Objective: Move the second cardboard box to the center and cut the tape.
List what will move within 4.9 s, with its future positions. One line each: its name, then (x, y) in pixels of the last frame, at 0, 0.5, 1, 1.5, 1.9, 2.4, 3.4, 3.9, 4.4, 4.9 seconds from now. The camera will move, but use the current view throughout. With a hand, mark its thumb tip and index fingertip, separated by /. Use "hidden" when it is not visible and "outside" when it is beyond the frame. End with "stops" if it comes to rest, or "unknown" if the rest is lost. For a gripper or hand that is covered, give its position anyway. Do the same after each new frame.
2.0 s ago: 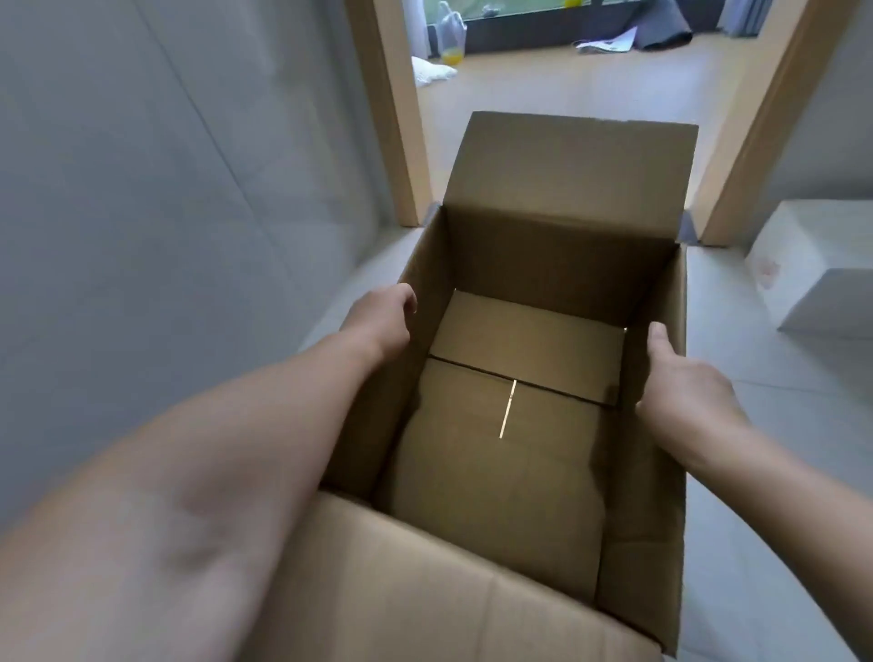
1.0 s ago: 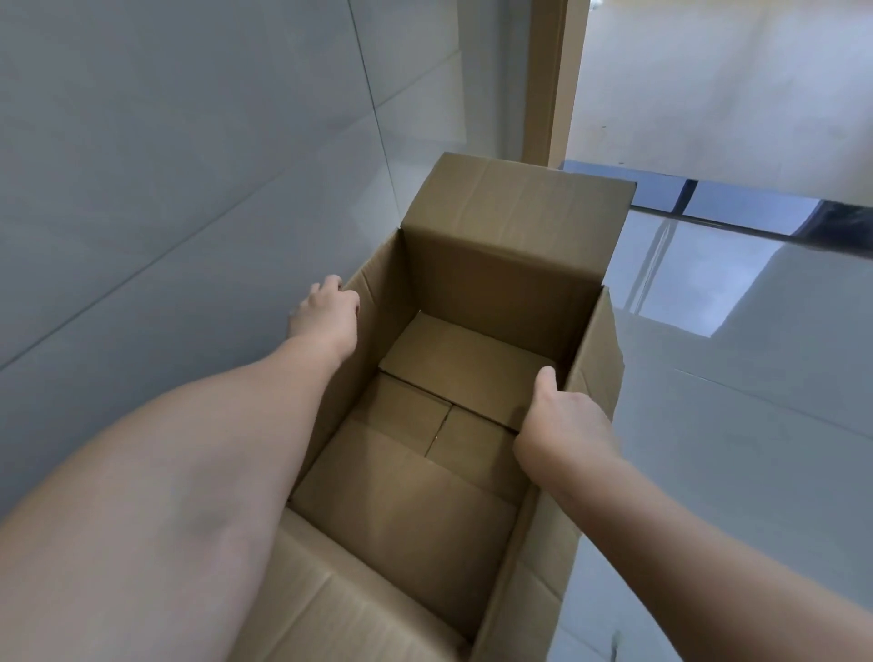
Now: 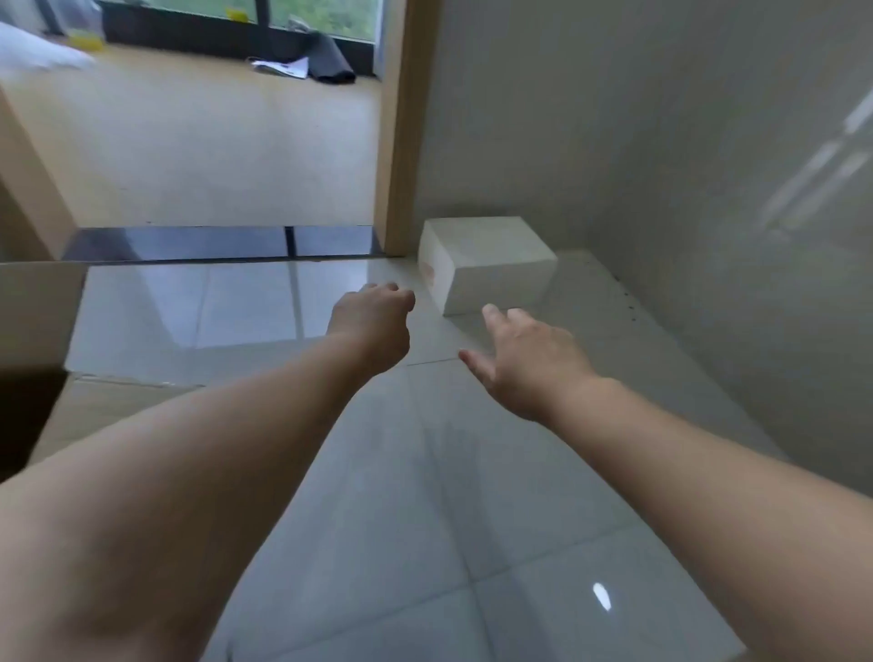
cardboard box with yellow tape: hidden outside outside outside outside outside (629, 600) (672, 581) (675, 565) (677, 578)
yellow utility knife: hidden (729, 499) (729, 499) (729, 499) (729, 499) (729, 499) (729, 499) (729, 499) (722, 493) (769, 524)
left hand: (386, 317)/(407, 299) (828, 474)/(832, 442) outside outside outside outside (723, 591)/(667, 502) (766, 579)/(729, 504) (765, 578)/(732, 504) (758, 573)/(725, 501)
right hand: (459, 342)/(483, 300) outside outside outside outside outside (749, 615)/(787, 626) (754, 529)/(754, 528) (717, 512)/(709, 506) (754, 551)/(757, 530)

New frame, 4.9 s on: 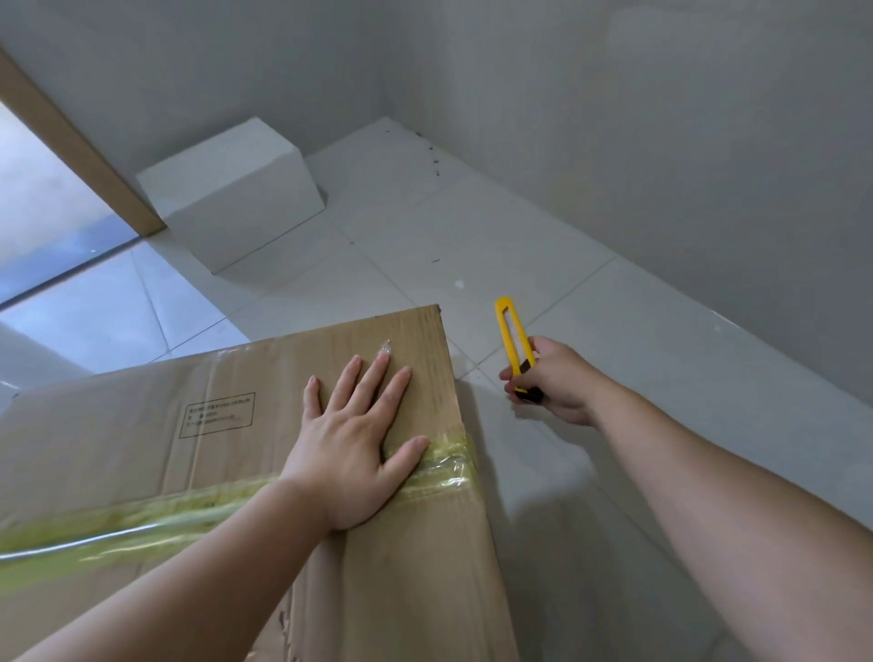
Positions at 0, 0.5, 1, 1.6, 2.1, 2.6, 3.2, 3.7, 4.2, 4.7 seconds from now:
cardboard box with yellow tape: (239, 505) (180, 534) (171, 541) (209, 516) (215, 523) (207, 526) (206, 529) (201, 536) (196, 514) (199, 508)
yellow utility knife: (517, 349) (507, 399) (499, 397) (505, 409) (507, 412) (508, 418) (527, 454) (542, 472) (525, 431) (527, 442)
left hand: (420, 432)/(403, 360) (451, 373)/(463, 388) (412, 462)/(436, 434) (461, 531)/(488, 525) (464, 527)/(483, 527) (465, 532)/(487, 527) (442, 521)/(455, 432) outside/(504, 531) outside/(467, 448) outside/(465, 459)
right hand: (511, 385)/(509, 360) (511, 449)/(495, 444) (509, 400)/(519, 453) (514, 407)/(503, 427) (511, 408)/(507, 433) (509, 408)/(509, 436) (518, 440)/(524, 473) (529, 461)/(537, 485) (516, 424)/(521, 447) (515, 436)/(519, 453)

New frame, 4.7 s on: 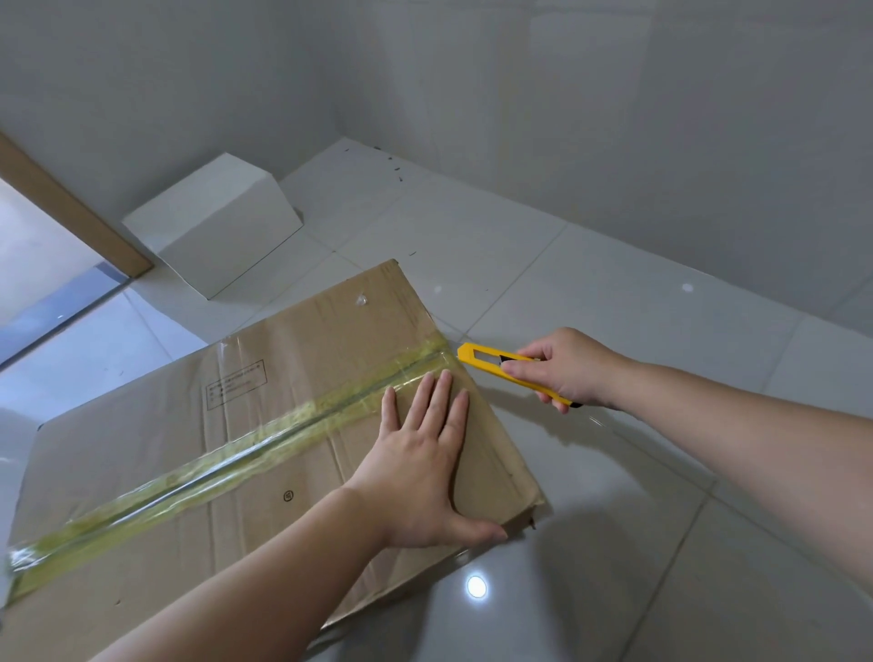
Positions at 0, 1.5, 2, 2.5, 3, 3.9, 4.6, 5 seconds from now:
cardboard box with yellow tape: (259, 450) (257, 452) (265, 449) (261, 449) (259, 451) (266, 459) (254, 459) (288, 387)
yellow utility knife: (511, 369) (602, 440) (634, 469) (647, 487) (675, 506) (357, 403) (336, 491) (426, 327)
left hand: (506, 535)/(464, 385) (504, 512)/(473, 372) (514, 489)/(488, 378) (513, 488)/(485, 381) (500, 482)/(485, 365) (194, 415)/(157, 382) (199, 385)/(164, 377) (197, 395)/(160, 368)
right hand: (501, 364)/(507, 378) (590, 434)/(596, 452) (624, 466)/(622, 477) (640, 486)/(635, 493) (665, 501)/(656, 509) (379, 431)/(342, 370) (350, 613)/(326, 458) (434, 362)/(439, 317)

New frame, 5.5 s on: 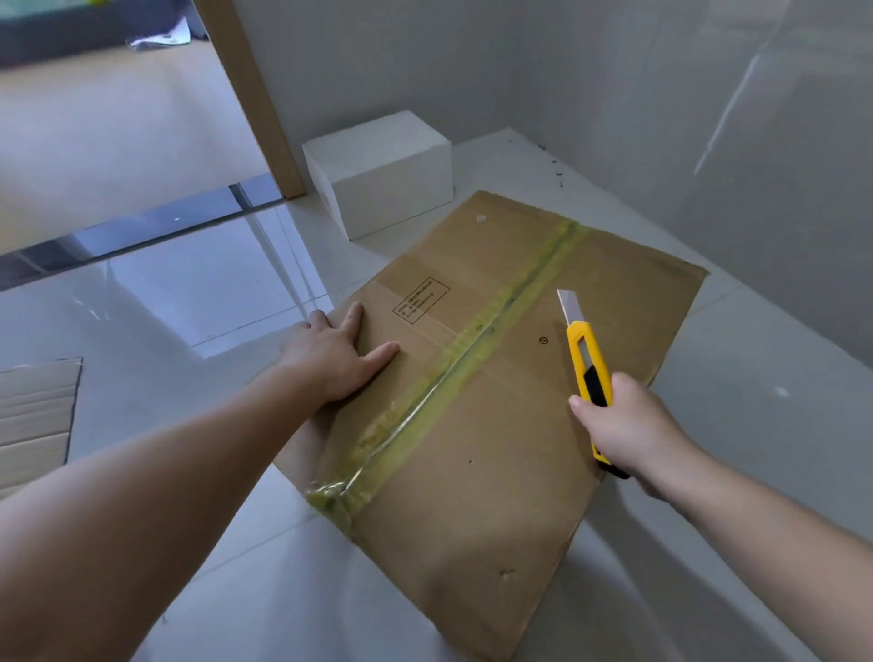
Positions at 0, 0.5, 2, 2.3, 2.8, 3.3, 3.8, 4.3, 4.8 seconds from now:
cardboard box with yellow tape: (477, 355) (516, 346) (595, 335) (631, 327) (651, 308) (660, 306) (667, 308) (676, 307) (668, 309)
yellow utility knife: (592, 382) (645, 393) (791, 400) outside outside outside outside outside outside
left hand: (398, 344)/(356, 298) (438, 362)/(397, 314) (628, 512)/(595, 498) (670, 480)/(663, 488) (695, 463)/(697, 474) (717, 461)/(712, 474) (729, 456)/(722, 470) (773, 470)/(736, 470) (748, 472)/(718, 475)
right hand: (570, 394)/(591, 405) (632, 416)/(661, 423) (787, 420)/(825, 436) outside outside outside outside (863, 468)/(867, 474) (868, 507)/outside

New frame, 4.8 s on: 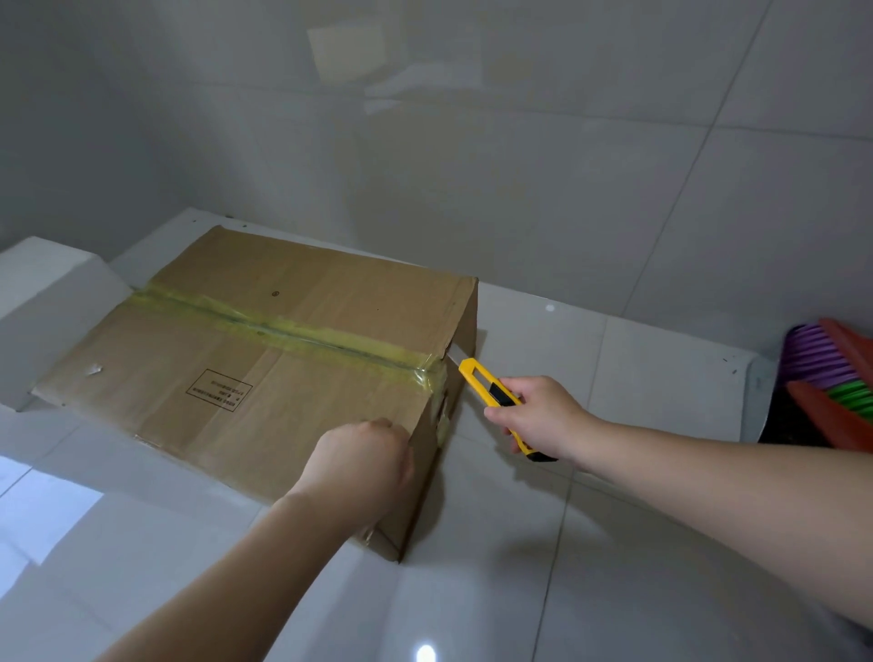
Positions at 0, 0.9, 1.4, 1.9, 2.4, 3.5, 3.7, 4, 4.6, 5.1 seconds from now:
cardboard box with yellow tape: (280, 352) (279, 353) (280, 352) (280, 351) (283, 351) (284, 352) (292, 345) (299, 353) (299, 353) (309, 356)
yellow utility knife: (498, 401) (496, 407) (487, 406) (472, 432) (480, 450) (489, 364) (442, 325) (408, 285) (307, 273) (189, 271)
left hand: (406, 441)/(389, 457) (400, 443)/(390, 461) (409, 447)/(403, 439) (410, 443)/(404, 407) (419, 458)/(400, 410) (392, 439)/(388, 455) (411, 444)/(394, 451) (397, 406)/(378, 402) (221, 332)/(210, 338) (114, 302)/(117, 312)
right hand: (490, 411)/(496, 415) (487, 419)/(493, 421) (479, 416)/(487, 422) (469, 448)/(467, 438) (480, 470)/(483, 467) (488, 385)/(485, 368) (444, 345)/(441, 329) (409, 305)/(408, 287) (313, 288)/(321, 287) (198, 278)/(207, 283)

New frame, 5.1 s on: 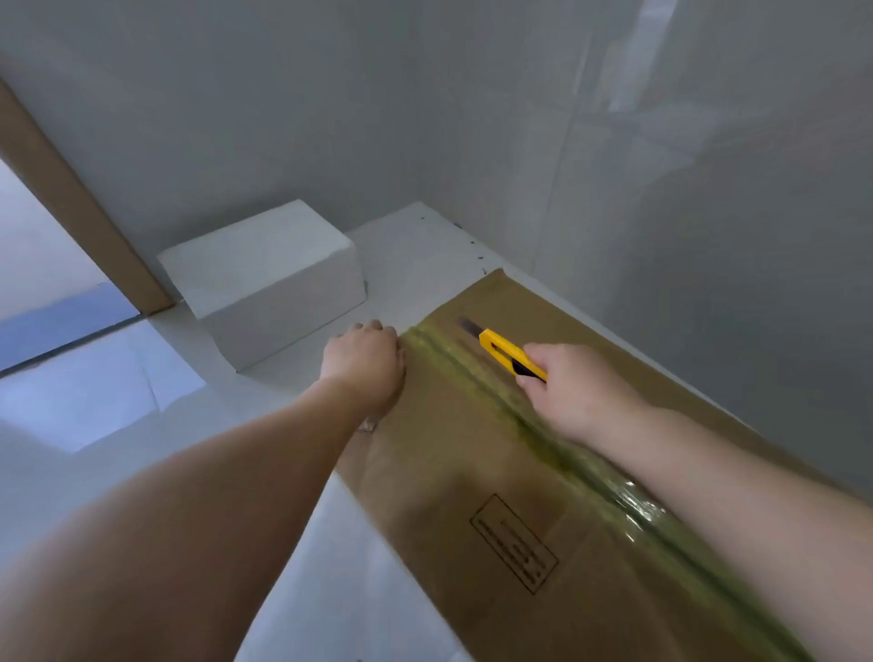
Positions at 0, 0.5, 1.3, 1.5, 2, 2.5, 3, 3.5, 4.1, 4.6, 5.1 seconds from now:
yellow utility knife: (516, 359) (451, 338) (452, 342) (452, 342) (437, 339) (452, 336) (459, 344) (445, 344) (463, 351) (472, 353) (480, 359)
right hand: (522, 372)/(533, 384) (463, 345)/(473, 351) (462, 350)/(472, 355) (462, 350)/(470, 356) (455, 350)/(456, 348) (463, 341)/(469, 349) (471, 351)/(479, 358) (461, 357)/(460, 356) (484, 363)/(486, 366) (493, 363)/(494, 371) (503, 367)/(504, 376)

